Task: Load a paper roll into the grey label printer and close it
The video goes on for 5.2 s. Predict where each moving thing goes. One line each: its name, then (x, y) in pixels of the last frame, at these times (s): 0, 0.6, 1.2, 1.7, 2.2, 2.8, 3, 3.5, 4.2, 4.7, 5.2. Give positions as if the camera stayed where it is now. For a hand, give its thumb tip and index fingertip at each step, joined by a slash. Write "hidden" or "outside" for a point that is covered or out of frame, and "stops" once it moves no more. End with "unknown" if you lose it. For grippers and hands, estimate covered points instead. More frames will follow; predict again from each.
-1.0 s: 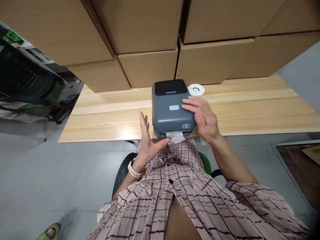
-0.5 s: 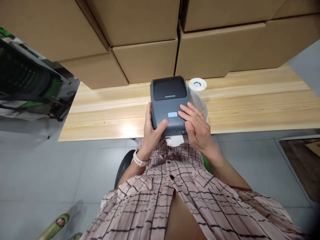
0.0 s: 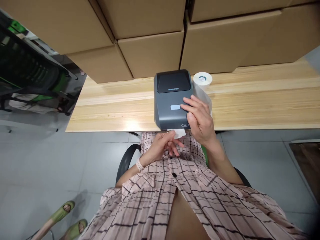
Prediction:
grey label printer: (174, 101) (172, 99) (174, 95) (171, 81) (171, 77) stops
small narrow paper roll: (171, 103) (171, 103) (171, 103) (171, 103) (172, 102) (207, 96) (220, 94) (213, 92) (209, 91) stops
large wide paper roll: (202, 82) (202, 82) (202, 82) (202, 82) (202, 82) (202, 82) (202, 82) (202, 82) (202, 82) (214, 63) (172, 95)
left hand: (175, 130)/(181, 143) (156, 126)/(159, 141) (155, 98)/(153, 92) (163, 99)/(154, 84) (162, 100)/(157, 85) (156, 103)/(158, 86) (156, 102)/(158, 87) (156, 102)/(157, 84) (158, 102)/(156, 82) stops
right hand: (189, 114)/(178, 107) (177, 112)/(171, 110) (193, 99)/(184, 57) outside (170, 100)/(170, 106) unknown

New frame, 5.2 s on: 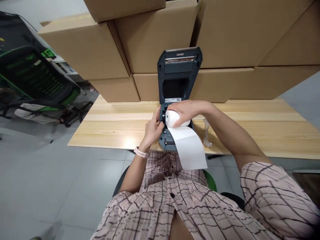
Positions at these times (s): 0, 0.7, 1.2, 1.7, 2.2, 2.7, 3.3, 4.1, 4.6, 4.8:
grey label printer: (176, 101) (176, 101) (176, 101) (176, 101) (176, 101) (176, 101) (176, 101) (176, 104) (178, 121) (177, 123)
left hand: (162, 123)/(161, 106) (162, 123)/(163, 108) (162, 123)/(163, 109) (162, 123)/(163, 110) (170, 127)/(161, 114) (173, 133)/(160, 118) (173, 135)/(159, 117) (192, 159)/(190, 134) (156, 153)/(162, 150) (164, 135)/(154, 118)
right hand: (173, 128)/(169, 116) (178, 144)/(170, 133) (173, 154)/(168, 135) (176, 153)/(173, 140) (177, 153)/(173, 140) (177, 154)/(172, 141) (210, 76)/(208, 63) (197, 42)/(191, 44) (200, 123)/(184, 116) (194, 136)/(181, 128)

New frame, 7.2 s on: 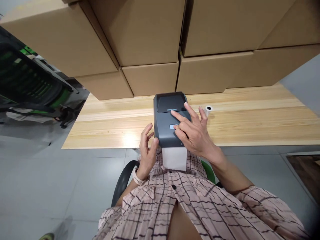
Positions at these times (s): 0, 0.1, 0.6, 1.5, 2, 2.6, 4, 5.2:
grey label printer: (172, 119) (172, 119) (173, 120) (174, 119) (172, 102) stops
small narrow paper roll: (208, 110) (208, 110) (208, 110) (208, 110) (208, 110) (208, 110) hidden (203, 124)
large wide paper roll: (170, 116) (170, 116) (170, 116) (170, 116) (170, 116) (170, 116) (195, 101) (191, 104)
left hand: (156, 139)/(151, 126) (157, 140)/(152, 126) (164, 143)/(153, 125) (152, 141)/(152, 125) (158, 111)/(154, 101) (159, 121)/(156, 105) (157, 122)/(153, 104) (158, 121)/(156, 107)
right hand: (175, 130)/(173, 133) (175, 132)/(172, 132) (194, 139)/(192, 120) (198, 136)/(194, 117) (198, 74)/(191, 56) (187, 70)/(186, 55) (193, 105)/(187, 87) (198, 132)/(188, 119)

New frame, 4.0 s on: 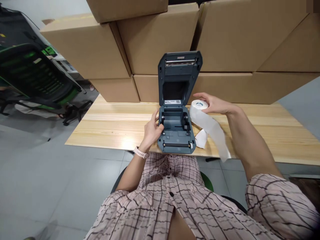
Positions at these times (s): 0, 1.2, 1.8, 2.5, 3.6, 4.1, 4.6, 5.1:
grey label printer: (177, 107) (177, 107) (177, 107) (177, 107) (177, 107) (177, 107) (177, 107) (177, 122)
small narrow paper roll: hidden (206, 132) (172, 129) (174, 128) stops
left hand: (161, 126)/(159, 109) (161, 126)/(162, 112) (163, 124)/(162, 112) (164, 124)/(162, 112) (166, 123)/(162, 111) (167, 123)/(161, 111) (174, 146)/(158, 125) (175, 153)/(148, 127)
right hand: (196, 114)/(192, 97) (201, 139)/(192, 126) (171, 132)/(165, 128) (174, 147)/(168, 142) (176, 148)/(169, 143) (175, 149)/(167, 143) (219, 63)/(208, 53) (201, 125)/(188, 113)

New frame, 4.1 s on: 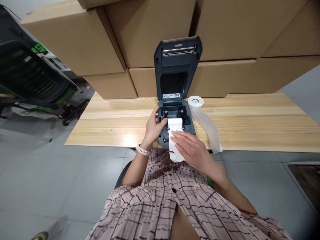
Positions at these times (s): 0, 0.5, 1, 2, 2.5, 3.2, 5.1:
grey label printer: (174, 100) (174, 100) (176, 117) (176, 123) (176, 123) (178, 117) (175, 100)
small narrow paper roll: (175, 122) (175, 122) (175, 122) (175, 122) (175, 122) (175, 122) (211, 108)
left hand: (166, 118)/(160, 106) (174, 141)/(157, 121) (176, 148)/(147, 123) (168, 151)/(173, 160) unknown
right hand: (176, 144)/(167, 139) (220, 49)/(207, 38) (202, 118)/(187, 106) (195, 136)/(183, 126) (184, 134)/(176, 128) (195, 124)/(205, 93) (210, 111)/(211, 105)

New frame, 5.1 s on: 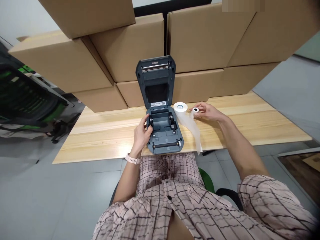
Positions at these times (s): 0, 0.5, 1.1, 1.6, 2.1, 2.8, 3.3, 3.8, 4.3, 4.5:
large wide paper roll: (181, 111) (180, 110) (167, 113) (162, 123) stops
left hand: (151, 128)/(150, 114) (152, 128)/(149, 113) (151, 127)/(148, 112) (149, 127)/(147, 112) (149, 127)/(148, 113) (148, 127)/(149, 115) (149, 127)/(149, 115) (152, 127)/(149, 117) (160, 138)/(148, 123) (160, 143)/(145, 127)
right hand: (193, 115)/(195, 110) (181, 117)/(177, 107) (169, 123)/(164, 109) (161, 132)/(158, 121) (159, 133)/(152, 124) (158, 156)/(155, 142) (157, 157)/(155, 143) (157, 158)/(155, 143) (175, 94)/(171, 83) (176, 46)/(170, 46)

